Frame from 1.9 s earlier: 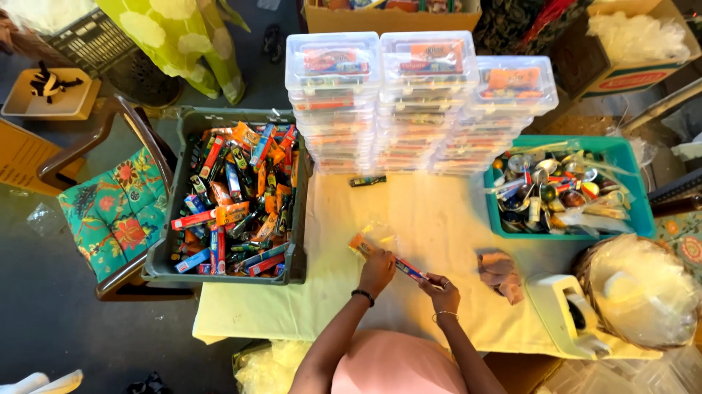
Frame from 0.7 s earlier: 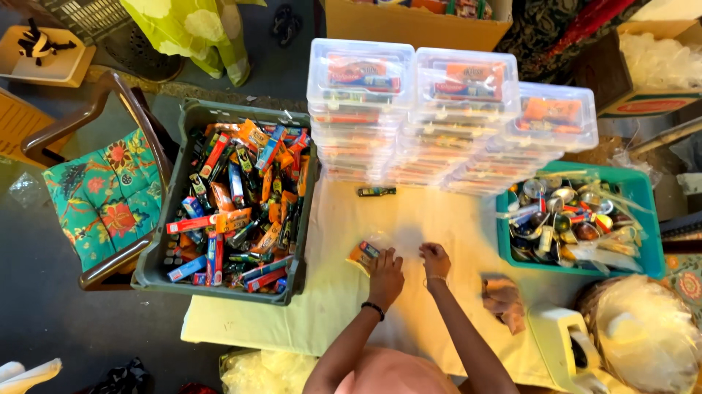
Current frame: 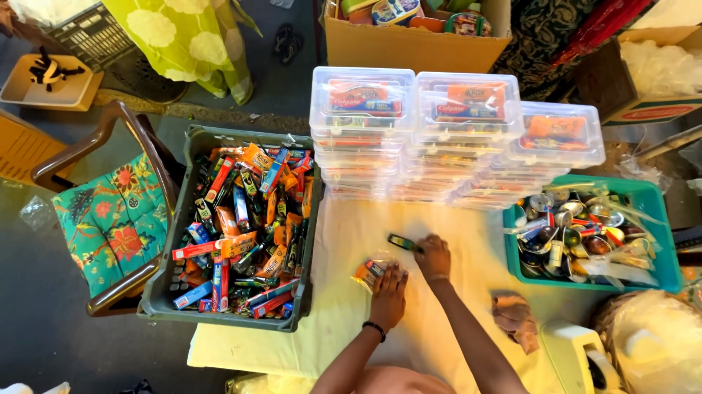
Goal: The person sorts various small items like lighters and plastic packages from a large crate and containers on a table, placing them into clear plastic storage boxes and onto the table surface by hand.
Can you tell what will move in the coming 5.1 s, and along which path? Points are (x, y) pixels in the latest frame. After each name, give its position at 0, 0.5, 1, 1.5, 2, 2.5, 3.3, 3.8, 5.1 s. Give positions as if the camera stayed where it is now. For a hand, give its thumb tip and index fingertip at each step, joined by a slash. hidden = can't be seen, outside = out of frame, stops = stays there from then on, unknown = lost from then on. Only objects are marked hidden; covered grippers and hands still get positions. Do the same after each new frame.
clear pouch with orange sachet: (373, 273) (377, 273) (380, 273) (379, 274) (379, 274) (380, 276) (391, 283) (394, 295) (421, 300)
red and blue toothpaste box: (376, 269) (376, 269) (376, 269) (376, 269) (376, 269) (376, 269) (394, 282) (394, 295) hidden
small dark bottle: (404, 243) (450, 305) (419, 321) (400, 281) (391, 266) (390, 270) (406, 283) (406, 302) hidden
left hand: (402, 295)/(406, 271) (395, 301)/(404, 279) (402, 297)/(407, 277) (408, 297)/(407, 278) (409, 300)/(408, 279) (410, 311)/(408, 289) (377, 305)/(379, 307) (368, 294)/(372, 296) (397, 284)/(425, 274)
right hand: (417, 251)/(419, 245) (462, 321)/(462, 317) (434, 324)/(431, 321) (413, 292)/(415, 285) (412, 290)/(418, 285) (415, 275)/(422, 269) (420, 305)/(422, 304) (390, 325)/(389, 329) (404, 290)/(434, 271)

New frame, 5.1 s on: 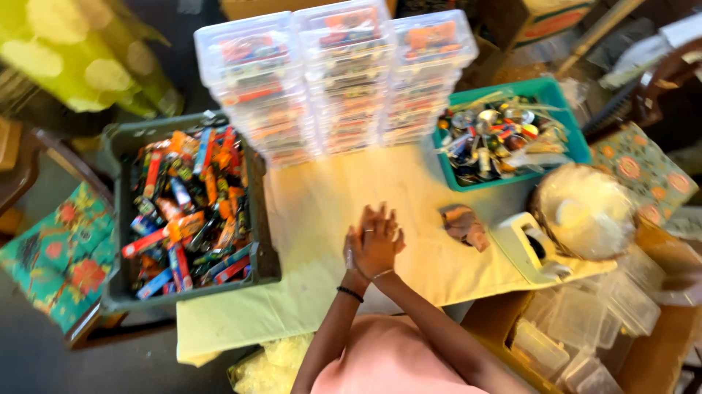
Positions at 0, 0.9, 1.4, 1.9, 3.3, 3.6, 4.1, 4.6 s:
clear pouch with orange sachet: (373, 235) (385, 245) (391, 258) (385, 272) (379, 275) (385, 264) (384, 236) (394, 240)
red and blue toothpaste box: hidden (391, 245) (396, 256) (390, 272) (383, 274) (388, 262) (388, 234) (397, 240)
small dark bottle: hidden (402, 245) (406, 254) (401, 268) (393, 269) (399, 258) (397, 231) (407, 236)
clear plastic lidded box: hidden (588, 360) (586, 301) (583, 236) (413, 243) (404, 238) stops
left hand: (348, 229)/(371, 213) (361, 239)/(379, 222) (366, 258)/(387, 240) (359, 275)/(380, 255) (353, 279)/(369, 256) (358, 265)/(371, 242) (361, 238)/(378, 221) (371, 242)/(385, 222)
right hand: (356, 231)/(377, 207) (551, 317)/(563, 317) (567, 294)/(598, 298) (596, 250)/(595, 243) (441, 243)/(434, 224) (443, 238)/(429, 223) (447, 236)/(434, 229) (445, 238)/(431, 231)

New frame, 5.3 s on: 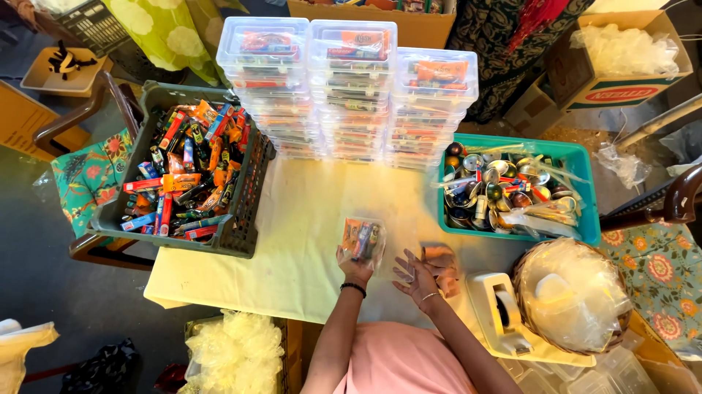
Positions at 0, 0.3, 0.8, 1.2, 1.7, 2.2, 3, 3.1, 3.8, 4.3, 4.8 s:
clear plastic lidded box: (365, 243) (365, 243) (365, 243) (365, 243) (372, 244) (366, 244) (370, 243) (371, 241) (393, 220) (445, 48) (433, 60)
left hand: (338, 244)/(358, 229) (337, 258)/(357, 245) (354, 251)/(358, 243) (379, 254)/(385, 235) (378, 266)/(377, 231) (343, 256)/(329, 237) (352, 251)/(360, 240) (354, 255)/(359, 242) (304, 281)/(304, 259) (293, 288)/(294, 267) (292, 289)/(295, 268)
right hand: (410, 261)/(403, 250) (410, 260)/(403, 250) (414, 262)/(407, 251) (415, 262)/(408, 252) (405, 254)/(406, 244) (364, 280)/(368, 254) (362, 279)/(382, 249) (363, 276)/(378, 248) (415, 247)/(405, 213) (455, 91)/(443, 48) (442, 106)/(461, 74)

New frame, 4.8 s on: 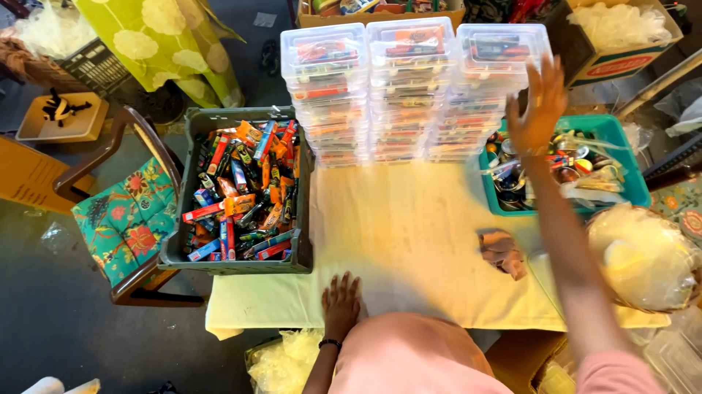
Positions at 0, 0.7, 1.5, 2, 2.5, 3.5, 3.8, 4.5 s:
orange sachet: (239, 204) (239, 204) (239, 204) (239, 204) (239, 204) (310, 222) (344, 235) (376, 224)
left hand: (357, 298)/(356, 277) (376, 292)/(373, 276) (415, 311)/(410, 295) (450, 310)/(443, 297) (373, 234)/(373, 216) (297, 222)/(309, 210) (279, 199)/(273, 198) (279, 194)/(274, 183)
right hand: (508, 95)/(528, 63) (519, 234)/(545, 215) (621, 263)/(674, 259) (563, 250)/(591, 235) (457, 294)/(456, 254) (381, 236)/(356, 235) (357, 236)/(355, 229) (347, 242)/(343, 235)

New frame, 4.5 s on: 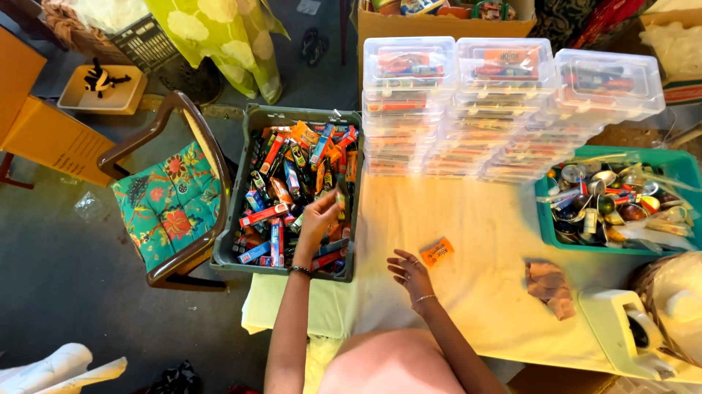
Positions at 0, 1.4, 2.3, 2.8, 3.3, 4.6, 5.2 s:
small dark bottle: (341, 197) (421, 259) (420, 258) (420, 258) (420, 258) (422, 254) (422, 252)
small dark bottle: hidden (346, 212) (386, 186) stops
orange sachet: hidden hidden hidden hidden (395, 251) (480, 218) (480, 218)
red and blue toothpaste box: (292, 178) (292, 178) (292, 178) (292, 178) (292, 178) (292, 178) (355, 193)
left hand: (339, 203)/(333, 189) (310, 195)/(339, 189) (320, 206)/(309, 183) (324, 202)/(317, 180) (363, 235)/(375, 228) (309, 185)/(304, 181) (332, 190)/(335, 182)
right hand: (403, 260)/(397, 251) (433, 273)/(420, 271) (398, 233)/(383, 203) (391, 230)/(385, 199) (415, 253)/(393, 241) (440, 251)/(435, 245) (433, 258)/(424, 256)

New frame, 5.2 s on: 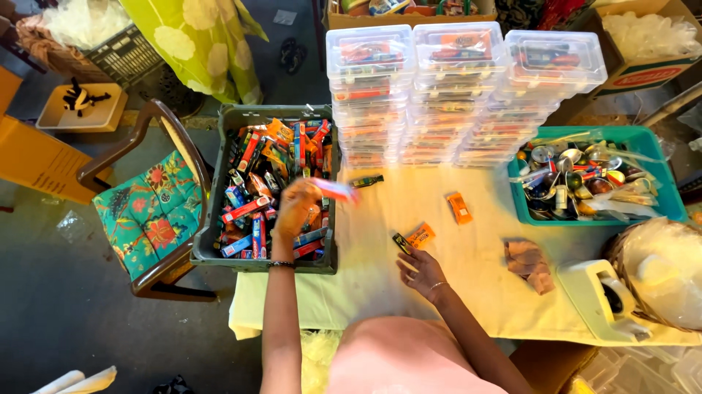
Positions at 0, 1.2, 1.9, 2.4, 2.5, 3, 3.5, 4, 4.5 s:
red and blue toothpaste box: (332, 189) (375, 251) (399, 250) stops
orange sachet: hidden hidden hidden hidden hidden (345, 190) (433, 261) (368, 191) (368, 191)
small dark bottle: hidden hidden hidden hidden hidden (313, 177) (373, 225) (367, 246) (445, 240)
left hand: (310, 188)/(313, 181) (305, 186)/(284, 175) (301, 184)/(282, 170) (297, 169)/(283, 156) (306, 183)/(301, 170) (324, 193)/(321, 190) (383, 232)/(376, 238) (372, 257)/(368, 255) (373, 276)/(380, 259)
right hand: (415, 249)/(407, 249) (378, 280)/(380, 265) (417, 288)/(415, 271) (420, 288)/(418, 272) (419, 287)/(417, 271) (409, 274)/(405, 262) (436, 266)/(432, 264) (385, 221)/(380, 221) (462, 243)/(456, 243)

